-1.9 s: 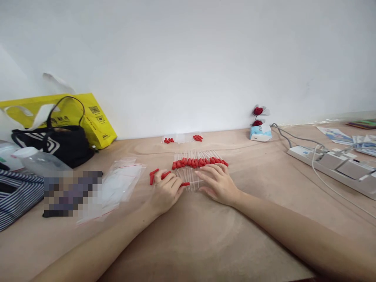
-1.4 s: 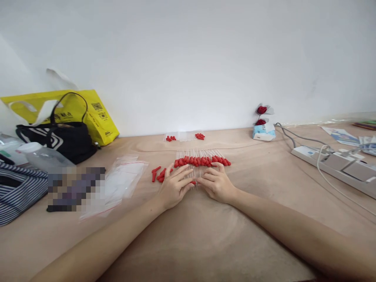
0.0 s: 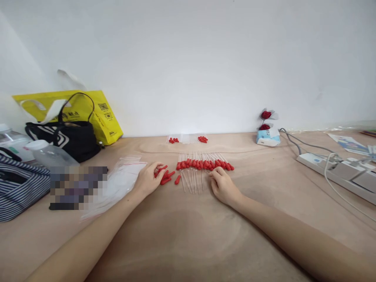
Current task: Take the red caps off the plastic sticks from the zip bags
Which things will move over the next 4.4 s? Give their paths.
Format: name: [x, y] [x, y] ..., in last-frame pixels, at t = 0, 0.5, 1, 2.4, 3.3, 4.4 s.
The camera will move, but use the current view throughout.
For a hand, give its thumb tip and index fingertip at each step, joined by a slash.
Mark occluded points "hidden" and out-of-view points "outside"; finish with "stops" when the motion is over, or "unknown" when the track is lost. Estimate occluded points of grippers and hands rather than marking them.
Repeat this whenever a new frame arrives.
red rubber cap: hidden hidden [177, 163] [196, 187] [156, 166] hidden
clear plastic stick: hidden hidden [178, 156] [203, 187] [212, 175] hidden
left hand: [163, 170]/[164, 166] [171, 166]/[168, 168] [175, 163]/[173, 167] [194, 187]/[197, 187] [159, 167]/[162, 162] [176, 166]/[172, 169]
right hand: [214, 179]/[207, 178] [201, 185]/[202, 182] [211, 178]/[208, 178] [206, 186]/[202, 186] [220, 180]/[210, 175] [214, 175]/[213, 180]

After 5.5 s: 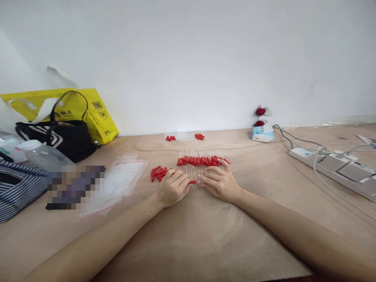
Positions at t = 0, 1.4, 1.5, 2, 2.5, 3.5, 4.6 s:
red rubber cap: [193, 183] [194, 184] [193, 183] [164, 162] [167, 170] hidden hidden
clear plastic stick: [200, 183] [200, 183] [199, 183] [206, 171] [201, 177] hidden hidden
red rubber cap: hidden hidden hidden hidden hidden [179, 163] [192, 181]
clear plastic stick: hidden hidden hidden hidden hidden [180, 155] [199, 181]
left hand: [191, 183]/[190, 182] [187, 184]/[192, 185] [185, 184]/[191, 186] [165, 164]/[168, 159] [172, 171]/[172, 167] [180, 160]/[174, 166] [192, 183]/[194, 182]
right hand: [202, 183]/[198, 179] [203, 182]/[200, 183] [204, 182]/[201, 183] [212, 175]/[204, 165] [203, 171]/[202, 173] [205, 175]/[206, 174] [200, 182]/[195, 180]

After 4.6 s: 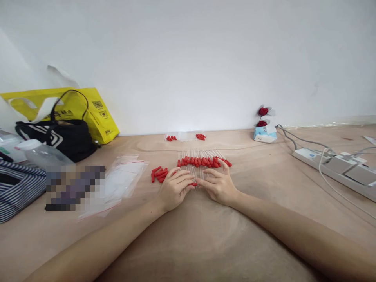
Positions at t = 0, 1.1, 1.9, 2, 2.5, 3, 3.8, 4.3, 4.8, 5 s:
red rubber cap: [194, 184] [156, 160] [145, 175] stops
clear plastic stick: [200, 183] [208, 173] hidden hidden hidden hidden hidden hidden hidden hidden
red rubber cap: hidden [179, 164] [179, 164] [179, 164] [179, 164] [181, 163] [190, 181] [191, 182] stops
clear plastic stick: hidden hidden hidden hidden hidden [181, 156] [197, 179] [197, 182] stops
left hand: [194, 185]/[195, 184] [155, 164]/[158, 158] [150, 167]/[144, 176] [149, 167]/[143, 178] [177, 160]/[172, 165] [182, 157]/[176, 160] [190, 182]/[189, 182] [189, 182]/[192, 182] [187, 182]/[190, 184] [186, 182]/[190, 184]
right hand: [201, 184]/[196, 182] [211, 176]/[205, 170] [193, 181]/[199, 178] [190, 185]/[197, 178] [205, 180]/[206, 176] [212, 177]/[212, 177] [197, 182]/[193, 178] [200, 181]/[195, 182] stops

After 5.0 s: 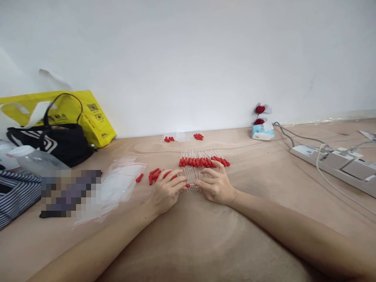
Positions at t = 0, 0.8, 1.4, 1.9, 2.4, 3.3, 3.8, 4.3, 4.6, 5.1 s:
red rubber cap: [187, 186] [153, 172] hidden hidden hidden hidden hidden hidden hidden hidden
clear plastic stick: [194, 186] [188, 178] [183, 178] hidden hidden hidden hidden hidden hidden hidden
red rubber cap: hidden hidden hidden [180, 162] [181, 168] [195, 184] [182, 181] [150, 163] [153, 167] hidden
clear plastic stick: hidden hidden hidden [181, 154] [189, 161] [201, 184] [208, 179] [213, 173] [209, 178] hidden
left hand: [184, 184]/[189, 185] [160, 168]/[158, 165] [181, 191]/[176, 182] [185, 158]/[179, 163] [181, 170]/[178, 171] [194, 184]/[194, 184] [182, 181]/[183, 181] [150, 164]/[149, 158] [157, 167]/[151, 168] [165, 164]/[161, 167]
right hand: [199, 185]/[195, 184] [190, 175]/[189, 176] [185, 174]/[186, 179] [219, 173]/[217, 175] [213, 176]/[209, 167] [204, 182]/[200, 183] [210, 180]/[206, 177] [217, 176]/[210, 175] [213, 174]/[208, 175] [205, 178]/[204, 180]

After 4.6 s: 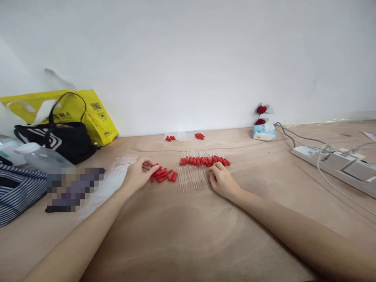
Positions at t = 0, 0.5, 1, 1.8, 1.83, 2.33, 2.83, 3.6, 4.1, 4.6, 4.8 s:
red rubber cap: hidden [182, 161] [184, 161] [185, 175] [187, 177] [191, 178] [193, 181] [178, 180] [142, 165] [146, 177] hidden
clear plastic stick: hidden hidden [185, 154] [197, 174] [199, 176] [199, 178] [199, 181] [207, 175] [215, 170] [211, 177] hidden
left hand: [158, 166]/[152, 166] [165, 163]/[162, 166] [183, 158]/[177, 161] [185, 177]/[182, 179] [186, 178]/[183, 180] [191, 180]/[194, 174] [191, 181]/[195, 179] [177, 180]/[181, 179] [143, 169]/[142, 165] [148, 170]/[143, 174] [162, 167]/[159, 171]
right hand: [213, 174]/[208, 174] [205, 177]/[204, 178] [215, 171]/[213, 172] [206, 178]/[203, 167] [205, 179]/[201, 168] [201, 178]/[195, 176] [204, 179]/[196, 180] [211, 176]/[207, 174] [220, 171]/[216, 169] [216, 174]/[211, 173] [212, 175]/[208, 173]

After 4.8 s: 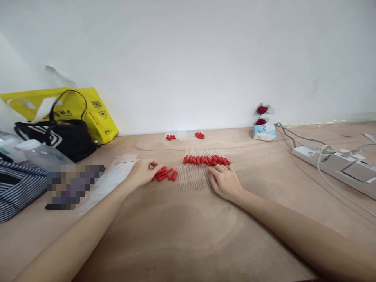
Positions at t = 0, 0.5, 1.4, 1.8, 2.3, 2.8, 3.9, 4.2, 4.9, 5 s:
red rubber cap: [185, 161] [185, 159] [188, 176] [192, 180] [194, 184] [181, 181] hidden hidden hidden hidden
clear plastic stick: hidden [187, 153] [198, 173] [202, 180] [200, 184] [206, 179] [211, 175] hidden hidden hidden
clear plastic stick with red cap: hidden hidden [176, 158] [176, 158] [176, 158] [176, 158] [162, 148] [162, 143] [196, 178] [194, 178]
left hand: [162, 166]/[159, 169] [187, 163]/[187, 157] [182, 182]/[188, 181] [190, 186]/[195, 174] [191, 184]/[194, 186] [181, 182]/[184, 182] [158, 150]/[158, 149] [158, 145]/[158, 145] [187, 180]/[192, 178] [186, 179]/[191, 177]
right hand: [212, 175]/[208, 172] [205, 174]/[205, 168] [204, 179]/[201, 167] [202, 180]/[198, 178] [202, 183]/[200, 183] [210, 179]/[206, 178] [216, 174]/[210, 171] [212, 176]/[207, 173] [203, 178]/[200, 172] [200, 178]/[197, 175]

